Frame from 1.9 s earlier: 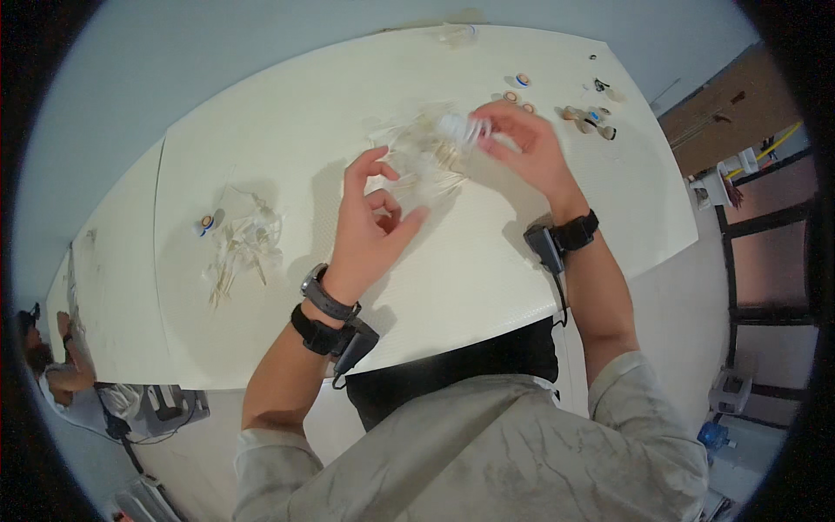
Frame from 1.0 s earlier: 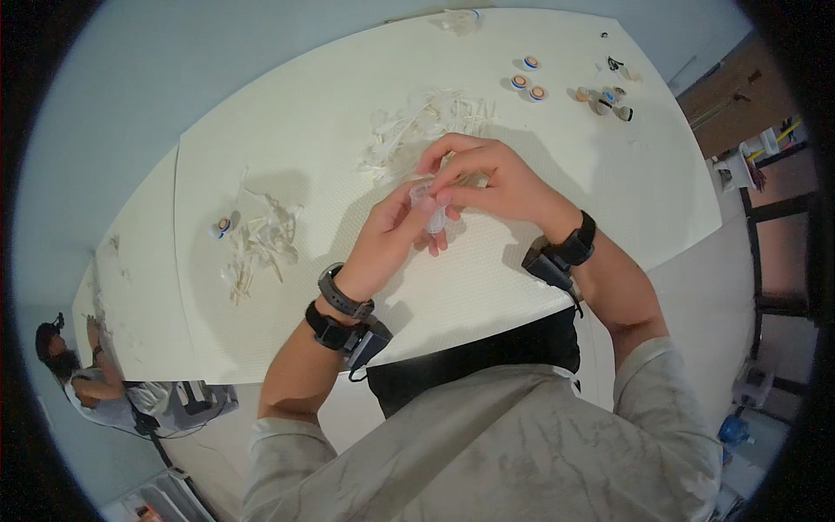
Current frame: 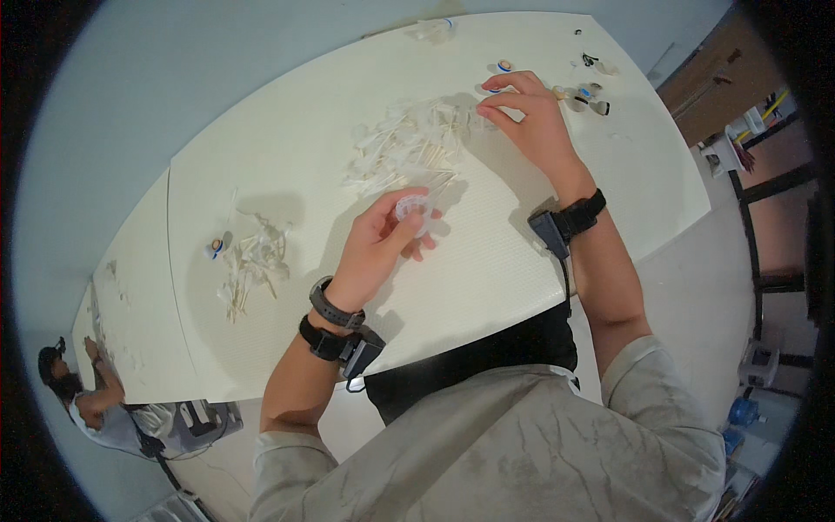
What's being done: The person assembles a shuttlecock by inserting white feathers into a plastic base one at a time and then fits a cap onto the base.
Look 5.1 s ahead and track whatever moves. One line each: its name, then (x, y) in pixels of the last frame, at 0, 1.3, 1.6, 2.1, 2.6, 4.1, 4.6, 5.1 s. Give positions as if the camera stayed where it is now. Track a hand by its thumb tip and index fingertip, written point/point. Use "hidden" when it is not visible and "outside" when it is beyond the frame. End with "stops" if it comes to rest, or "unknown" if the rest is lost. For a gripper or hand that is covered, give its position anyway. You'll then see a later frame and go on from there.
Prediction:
white plastic lattice shuttlecock base: (484, 124) (479, 132) (479, 132) (479, 132) (479, 132) (479, 132) (515, 103) (532, 114)
white plastic lattice shuttlecock base: (414, 210) (502, 128) (502, 128) (502, 128) (502, 128) (502, 128) (517, 108) (533, 116)
white plastic lattice shuttlecock base: (416, 215) (422, 216) (495, 114) (532, 117) hidden (533, 114) stops
white plastic lattice shuttlecock base: (419, 221) (421, 223) (423, 224) (423, 224) (421, 226) (552, 116) stops
left hand: (416, 212)/(424, 193) (428, 237)/(430, 218) (426, 234)/(436, 209) (427, 234)/(437, 210) (426, 237)/(432, 203) (403, 203)/(429, 224) (413, 213)/(429, 225) (415, 215)/(429, 226)
right hand: (486, 109)/(485, 101) (443, 235)/(414, 210) (487, 137)/(483, 102) (524, 136)/(524, 109) (462, 191)/(449, 149) (534, 131)/(533, 94) (510, 132)/(507, 102) (526, 131)/(525, 105)

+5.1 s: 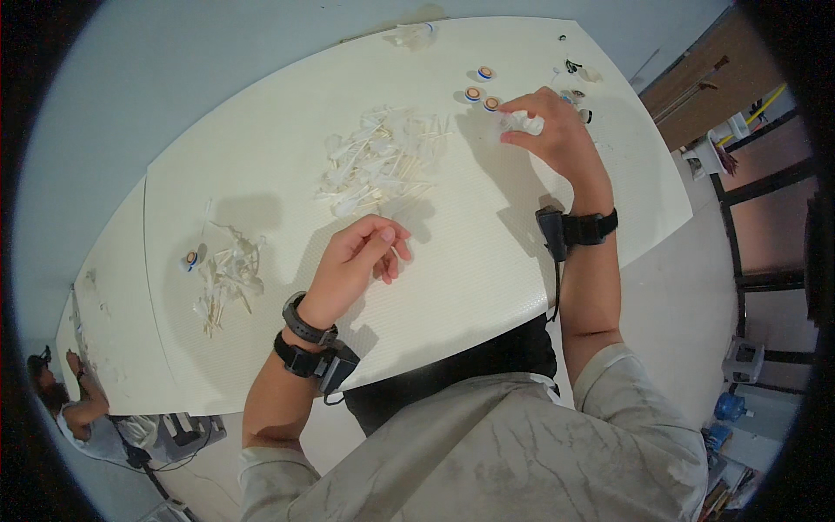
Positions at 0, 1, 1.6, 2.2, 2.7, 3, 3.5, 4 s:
white plastic lattice shuttlecock base: (511, 123) (538, 120) (534, 120) (409, 233) (407, 189) (400, 219) (402, 217) (393, 227)
white plastic lattice shuttlecock base: (513, 125) (538, 122) (534, 121) (407, 242) (371, 214) (365, 211) (352, 207) (355, 218)
white plastic lattice shuttlecock base: (517, 127) (538, 123) (535, 123) (401, 252) (366, 226) (361, 222) (349, 219) (353, 227)
white plastic lattice shuttlecock base: (534, 125) (539, 124) (535, 124) (403, 258) (373, 230) (370, 226) (355, 223) (357, 229)
left hand: (389, 229)/(404, 240) (388, 232)/(403, 240) (390, 231)/(404, 240) (394, 237)/(414, 228) (344, 201)/(377, 194) (342, 205)/(366, 188) (321, 196)/(358, 182) (317, 206)/(368, 199)
right hand: (505, 141)/(505, 113) (532, 133)/(536, 108) (522, 139)/(519, 99) (416, 264)/(382, 231) (416, 197)/(398, 153) (406, 241)/(380, 194) (410, 238)/(383, 195) (400, 251)/(372, 195)

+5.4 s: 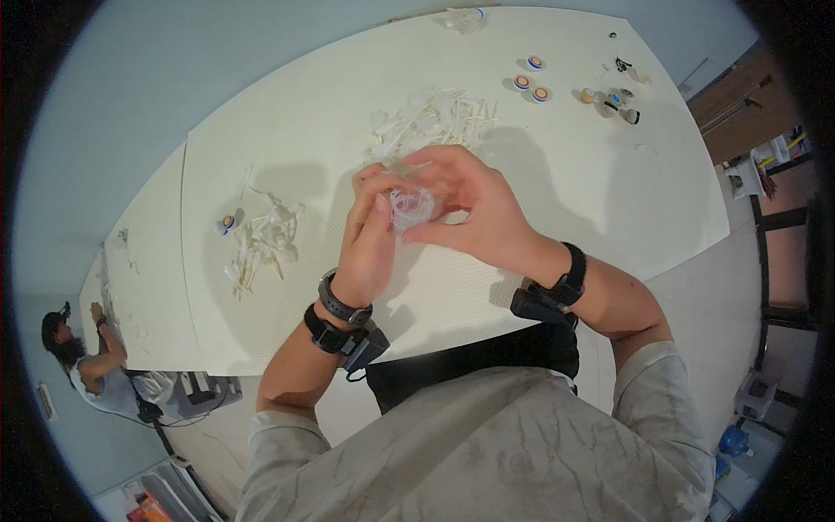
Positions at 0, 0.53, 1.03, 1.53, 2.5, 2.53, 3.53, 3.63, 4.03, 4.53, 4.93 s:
white plastic lattice shuttlecock base: (415, 206) (414, 191) (416, 198) (422, 201) (430, 204) (430, 203) (443, 208) stops
white plastic lattice shuttlecock base: (410, 206) (407, 197) (416, 199) (422, 203) (423, 207) (422, 206) (434, 212) stops
white plastic lattice shuttlecock base: (408, 209) (403, 202) (415, 201) (421, 205) (414, 210) (413, 210) (426, 215) (426, 215) (427, 212) stops
left hand: (373, 197)/(400, 175) (364, 193)/(410, 157) (369, 187)/(416, 159) (408, 210)/(424, 161) (429, 233)/(414, 185) (431, 233)/(415, 185) (441, 246)/(426, 197) (439, 243)/(422, 194) (424, 235)/(419, 196) (426, 232)/(415, 190) (432, 230)/(417, 190)
right hand: (414, 236)/(407, 162) (427, 212)/(418, 186) (430, 222)/(413, 198) (439, 214)/(415, 176) (452, 219)/(423, 181) (453, 217)/(425, 180) (454, 223)/(433, 180) (455, 221)/(432, 179) (451, 224)/(429, 176) (451, 231)/(432, 173) (450, 231)/(432, 175)

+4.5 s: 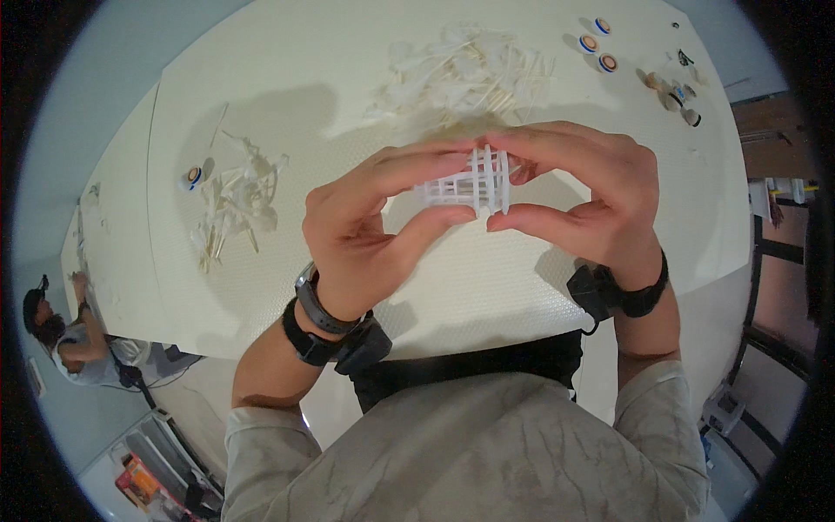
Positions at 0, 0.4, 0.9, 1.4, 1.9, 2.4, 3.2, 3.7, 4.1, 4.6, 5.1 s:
white plastic lattice shuttlecock base: (489, 180) (493, 184) (498, 172) (501, 173) (503, 187) (521, 189) (515, 188) (512, 184) (509, 179) (499, 186) (500, 188)
left hand: (458, 217)/(455, 160) (468, 218)/(459, 160) (458, 212)/(447, 152) (462, 220)/(447, 154) (459, 235)/(435, 156) (457, 231)/(444, 158) (457, 232)/(435, 149) (457, 221)/(433, 153) (449, 220)/(428, 158) (450, 229)/(437, 169) (462, 227)/(441, 167)
right hand: (493, 223)/(489, 140) (493, 223)/(489, 144) (500, 214)/(495, 135) (507, 205)/(497, 132) (510, 220)/(494, 143) (524, 213)/(512, 149) (521, 209)/(506, 172) (512, 206)/(504, 155) (504, 212)/(501, 132) (497, 224)/(489, 143) (498, 217)/(488, 144)

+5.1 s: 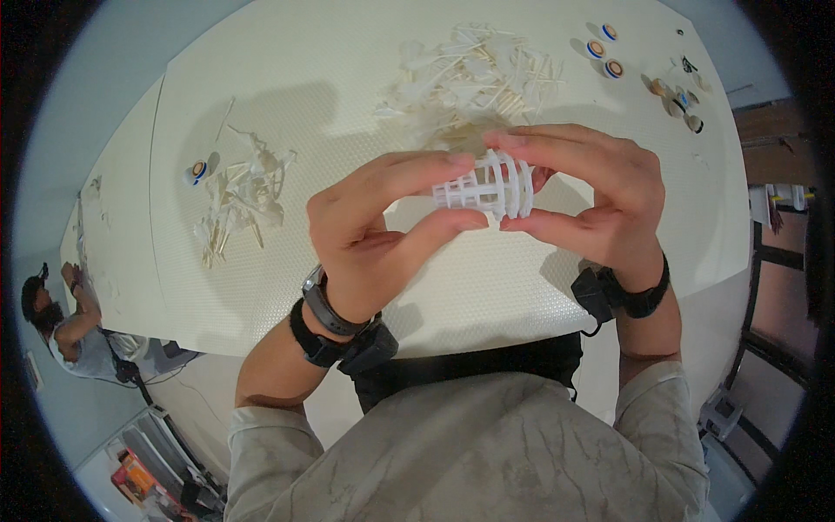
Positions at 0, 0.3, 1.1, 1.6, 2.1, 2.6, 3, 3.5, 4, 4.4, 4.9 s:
white plastic lattice shuttlecock base: (511, 187) (518, 187) (510, 187) (516, 184) (519, 192) (488, 172) (479, 182) (514, 219) (496, 191) (561, 124) (668, 88)
white plastic lattice shuttlecock base: (493, 187) (495, 186) (489, 186) (482, 190) (490, 195) (467, 180) (464, 185) (497, 217) (482, 189) (521, 130) (653, 87)
white plastic lattice shuttlecock base: (475, 189) (478, 189) (473, 188) (487, 189) (514, 198) (502, 194) (501, 195) (518, 224) (504, 193) (563, 136) (668, 91)
white plastic lattice shuttlecock base: (458, 192) (458, 191) (455, 190) (453, 195) (486, 201) (481, 200) (483, 197) (501, 221) (491, 191) (523, 142) (652, 89)
cork cap with blue band: (613, 68) (613, 68) (613, 68) (613, 68) (613, 68) (615, 73) (617, 79) (609, 87) (649, 96) stops
left hand: (473, 225)/(454, 165) (463, 228)/(449, 160) (466, 219)/(452, 158) (464, 217)/(449, 164) (478, 219)/(491, 161) (455, 200)/(468, 128) (456, 199)/(480, 142) (494, 248)/(504, 190) (474, 217)/(479, 164) (470, 193)/(461, 129) (471, 207)/(483, 170)
right hand: (508, 216)/(501, 143) (513, 210)/(510, 146) (509, 213)/(503, 148) (501, 216)/(496, 149) (500, 221)/(485, 162) (612, 87)/(618, 66) (613, 85)/(620, 72) (596, 88)/(599, 70) (531, 170)/(519, 124) (531, 161)/(536, 139) (643, 78)/(657, 70)

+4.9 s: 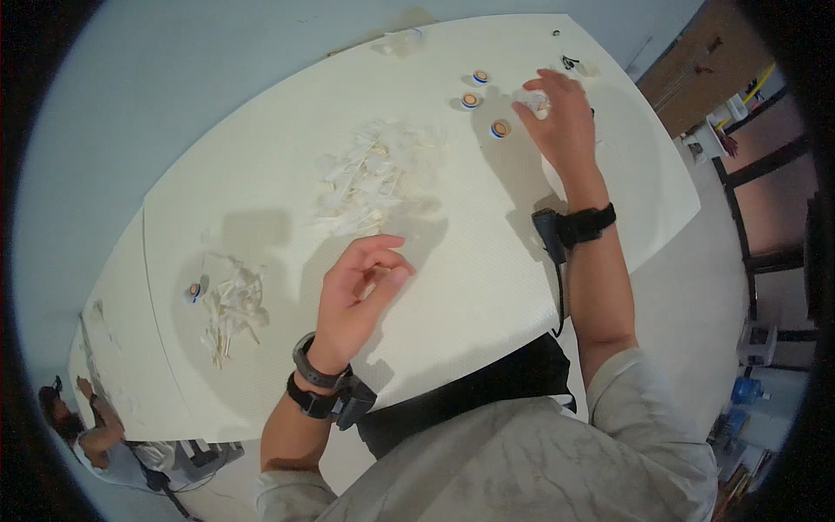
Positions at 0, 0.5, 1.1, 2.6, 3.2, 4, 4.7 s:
white plastic lattice shuttlecock base: (535, 106) hidden hidden (520, 113) stops
cork cap with blue band: (498, 129) (457, 134) (385, 294) (381, 300) (377, 295) stops
cork cap with blue band: (470, 100) (470, 100) (470, 100) (474, 109) (388, 251) (437, 271) (393, 277)
left hand: (398, 272)/(399, 242) (424, 294)/(419, 282) (434, 301)/(416, 299) (434, 288)/(428, 288) (431, 296)/(419, 290) (432, 293)/(421, 288) (430, 286)/(417, 278)
right hand: (520, 102)/(529, 88) (468, 154)/(463, 130) (477, 110)/(472, 96) (472, 113)/(467, 98) (441, 137)/(436, 128) (445, 279)/(429, 254) (409, 287)/(400, 274)

